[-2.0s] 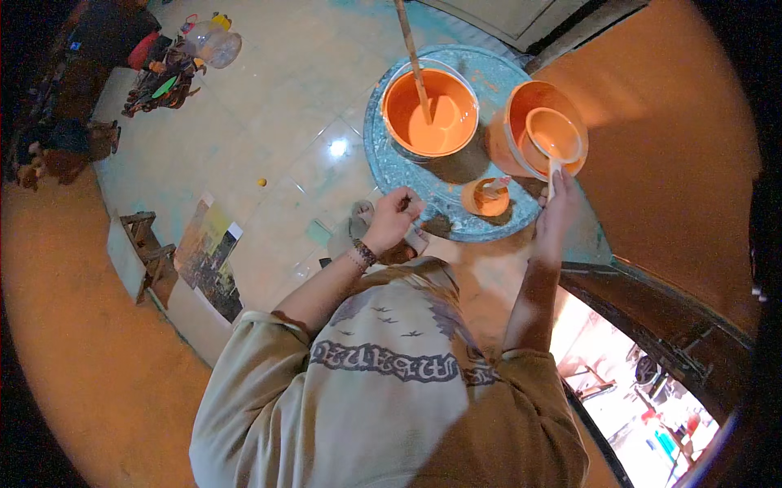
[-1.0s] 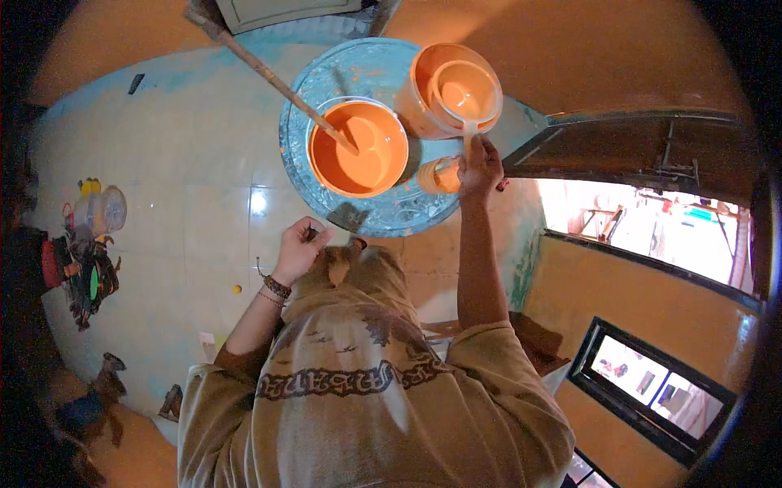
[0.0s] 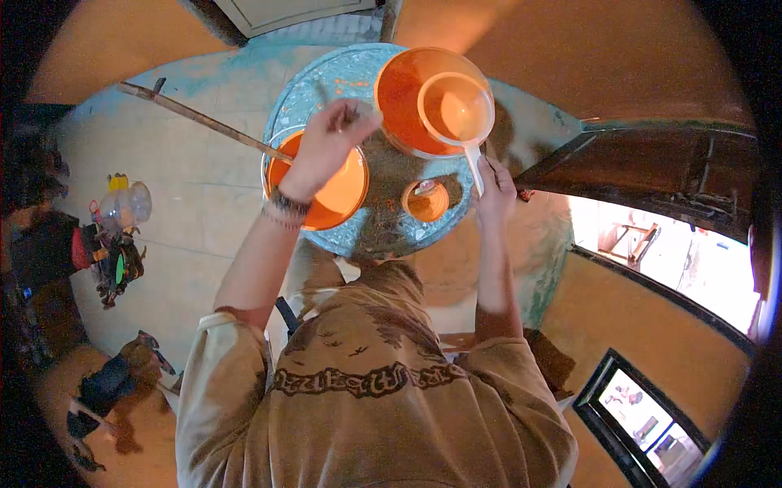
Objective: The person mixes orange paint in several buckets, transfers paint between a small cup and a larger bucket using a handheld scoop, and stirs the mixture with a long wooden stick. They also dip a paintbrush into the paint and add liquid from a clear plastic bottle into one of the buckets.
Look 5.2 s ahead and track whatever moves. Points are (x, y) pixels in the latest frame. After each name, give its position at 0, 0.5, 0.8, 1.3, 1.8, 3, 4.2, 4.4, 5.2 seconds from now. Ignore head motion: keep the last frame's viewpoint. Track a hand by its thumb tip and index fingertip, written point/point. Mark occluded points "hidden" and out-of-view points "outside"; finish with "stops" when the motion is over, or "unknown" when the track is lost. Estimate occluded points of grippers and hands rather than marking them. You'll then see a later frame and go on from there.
orange scoop with white handle: (456, 111) (446, 115) (444, 114) (444, 112) (441, 107) (326, 82) (332, 82) stops
orange plastic paint bucket: (430, 104) (430, 104) (435, 107) (436, 107) (437, 106) (330, 79) (320, 76) stops
left hand: (376, 117)/(373, 114) (396, 20)/(390, 49) (404, 27)/(394, 70) (354, 49)/(386, 93) (356, 64)/(391, 89) (244, 72)/(270, 87) (359, 116)/(371, 119) (354, 119)/(361, 126) (348, 118)/(356, 124)
right hand: (482, 158)/(482, 157) (479, 154)/(476, 153) (471, 164)/(475, 155) (478, 153)/(477, 153) (476, 149)/(477, 151) (371, 98)/(379, 102) (389, 117)/(393, 120) (438, 126)/(451, 123) (444, 126)/(456, 126)

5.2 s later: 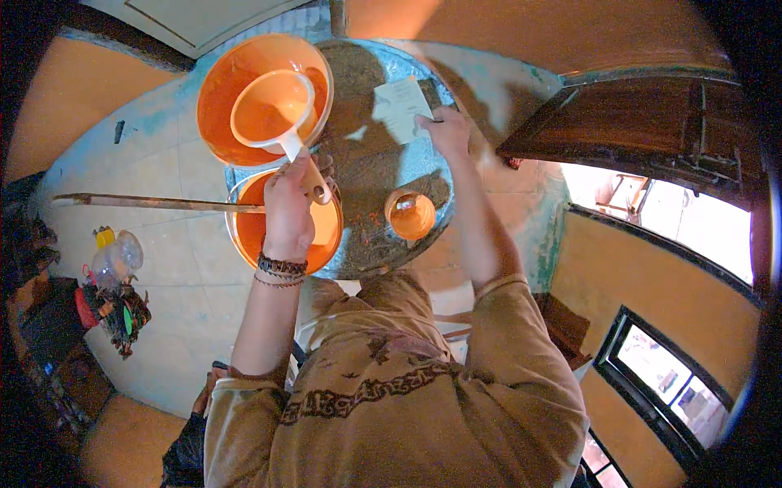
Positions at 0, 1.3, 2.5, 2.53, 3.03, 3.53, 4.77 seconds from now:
orange scoop with white handle: (274, 110) (275, 107) (263, 100) (263, 100) (272, 101) (283, 88) (261, 111)
pale printed paper sheet: (402, 110) (415, 103) (401, 114) (402, 113) (410, 113) hidden (411, 147)
left hand: (302, 149)/(313, 153) (298, 143)/(311, 140) (298, 150)/(313, 161) (298, 151)/(312, 164) (317, 157)/(324, 168) (364, 146)/(357, 139) (274, 165)/(287, 179)
right hand: (416, 119)/(429, 116) (439, 145)/(444, 144) (407, 116)/(410, 106) (407, 117)/(410, 105) (420, 124)/(424, 114) (355, 146)/(352, 141) (418, 208)/(422, 178)

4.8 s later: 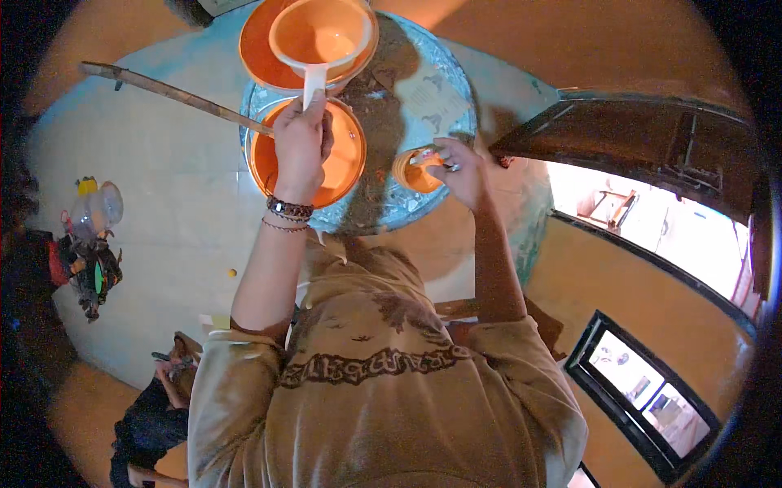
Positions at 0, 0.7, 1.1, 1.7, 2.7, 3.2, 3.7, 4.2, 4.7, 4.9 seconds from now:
orange scoop with white handle: (320, 35) (315, 34) (329, 34) (325, 38) (302, 36) (302, 35) (295, 19) (310, 23) (292, 21) (298, 22)
wide paintbrush: (424, 160) (429, 165) (430, 167) (442, 169) (465, 165) (479, 145) (408, 16) (412, 4) (408, 12) outside
left hand: (318, 86)/(326, 103) (268, 95)/(282, 109) (269, 97)/(280, 120) (264, 95)/(278, 120) (252, 94)/(255, 129) (250, 96)/(256, 127) (233, 82)/(235, 116) (236, 77)/(235, 114) (244, 73)/(232, 116) (243, 80)/(232, 119)
right hand: (430, 166)/(437, 141) (420, 161)/(427, 150) (432, 164)/(436, 155) (446, 166)/(446, 156) (459, 160)/(460, 152) (520, 134)/(517, 135) (446, 12)/(432, 13) outside (457, 9)/(448, 13) outside

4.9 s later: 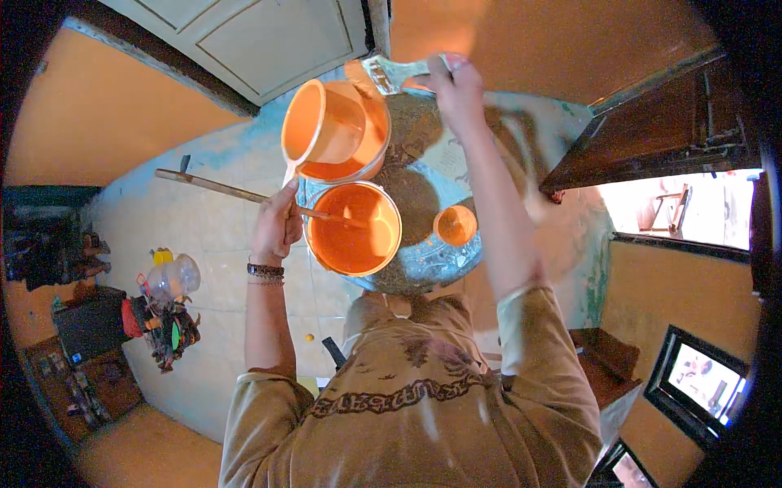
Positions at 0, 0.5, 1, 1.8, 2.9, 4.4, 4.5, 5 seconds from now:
orange scoop with white handle: (320, 124) (328, 145) (336, 142) (330, 126) (316, 115) (319, 140) (317, 143) (325, 147)
wide paintbrush: (390, 74) (366, 83) (363, 79) (371, 60) (403, 81) (389, 93) (388, 85) (374, 79)
left hand: (289, 177)/(287, 208) (278, 197)/(278, 215) (278, 193)/(282, 209) (279, 181)/(279, 208) (285, 170)/(289, 200) (289, 200)/(299, 215) (284, 199)/(290, 224) (287, 203)/(285, 224)
right hand: (430, 55)/(430, 59) (393, 45)/(388, 54) (374, 41)/(372, 46) (397, 17)/(399, 19) (469, 64)/(461, 65) (436, 58)/(433, 63) (433, 49)/(431, 55) (408, 44)/(403, 53)

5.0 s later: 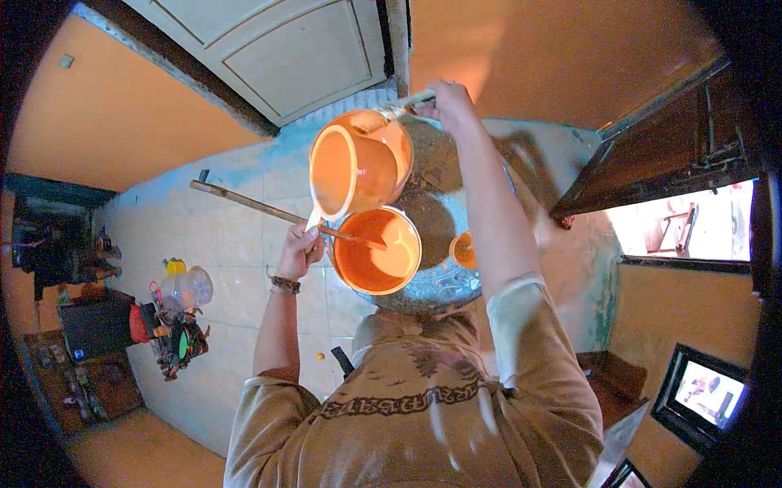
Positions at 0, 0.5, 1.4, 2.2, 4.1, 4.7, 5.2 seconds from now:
orange scoop with white handle: (349, 173) (357, 175) (339, 141) (345, 144) (323, 145) (315, 129) (309, 127)
wide paintbrush: (396, 110) (368, 98) (478, 145) (476, 248) (446, 162) (400, 122) (405, 126)
left hand: (313, 223)/(309, 243) (317, 221)/(321, 226) (318, 192)/(311, 211) (314, 194)/(322, 221) (296, 206)/(307, 235) (287, 192)/(300, 218) (285, 188)/(296, 217)
right hand: (428, 78)/(423, 86) (410, 62)/(402, 67) (528, 133)/(516, 135) (511, 238)/(507, 241) (494, 156)/(492, 159) (439, 96)/(442, 107) (460, 99)/(457, 109)

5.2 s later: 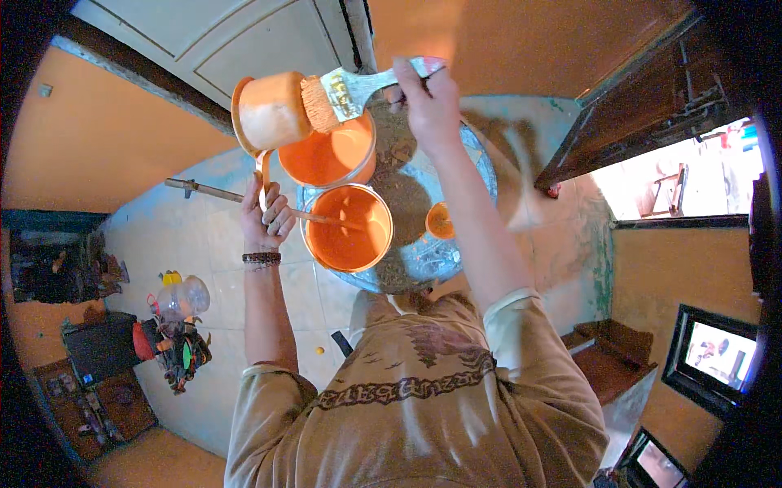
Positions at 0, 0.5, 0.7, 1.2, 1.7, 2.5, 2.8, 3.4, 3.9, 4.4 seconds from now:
orange scoop with white handle: (270, 112) (257, 121) (257, 114) (281, 128) (286, 118) (233, 131) (126, 153) (134, 306) (171, 332) (189, 349)
wide paintbrush: (349, 93) (459, 177) (463, 205) (452, 218) (453, 217) (435, 220) (435, 220) hidden hidden hidden
left hand: (253, 172)/(264, 197) (250, 182)/(263, 210) (248, 179)/(260, 206) (278, 177)/(287, 198) (297, 179)/(302, 190) (247, 209)/(263, 214) (155, 211)/(177, 210) (149, 314)/(154, 306) (178, 326)/(179, 325) (191, 332)/(191, 333)
right hand: (402, 62)/(402, 72) (503, 170)/(499, 178) (501, 202)/(498, 208) (486, 215)/(484, 222) (488, 218)/(484, 220) (472, 317)/(474, 317) (423, 320)/(424, 325) (291, 261)/(299, 259) (173, 250)/(174, 250) (161, 278)/(167, 277)

